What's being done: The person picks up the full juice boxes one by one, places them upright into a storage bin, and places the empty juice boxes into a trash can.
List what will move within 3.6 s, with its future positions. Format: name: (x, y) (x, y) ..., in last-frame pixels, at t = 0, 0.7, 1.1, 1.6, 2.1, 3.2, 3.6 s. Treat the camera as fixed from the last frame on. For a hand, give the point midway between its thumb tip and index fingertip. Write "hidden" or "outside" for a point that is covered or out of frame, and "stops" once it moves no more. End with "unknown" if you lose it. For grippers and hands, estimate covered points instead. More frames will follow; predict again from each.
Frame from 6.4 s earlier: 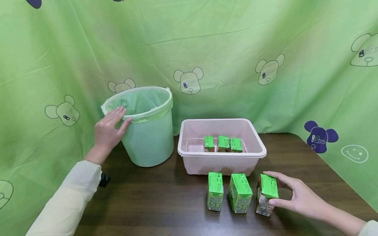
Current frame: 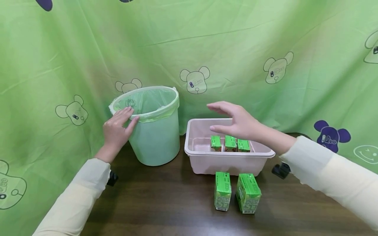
green juice box: (249, 193) (249, 193) (249, 193) (249, 193) (247, 190) (245, 164) (225, 141)
right hand: (219, 117) (240, 151) (249, 168) (252, 180) (251, 183) (253, 157) (234, 132)

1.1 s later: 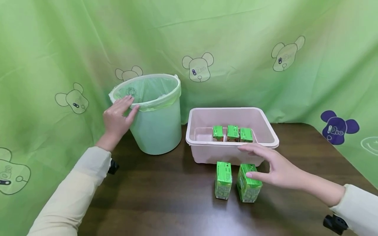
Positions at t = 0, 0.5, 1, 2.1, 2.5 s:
green juice box: (249, 184) (249, 184) (249, 183) (249, 157) (228, 133)
right hand: (252, 161) (255, 173) (254, 175) (257, 150) (238, 124)

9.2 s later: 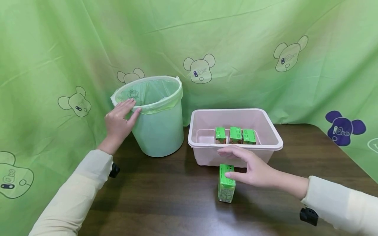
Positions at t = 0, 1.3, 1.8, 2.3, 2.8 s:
green juice box: (226, 184) (226, 183) (226, 181) (217, 176) (205, 154)
right hand: (231, 163) (233, 177) (233, 175) (226, 170) (215, 148)

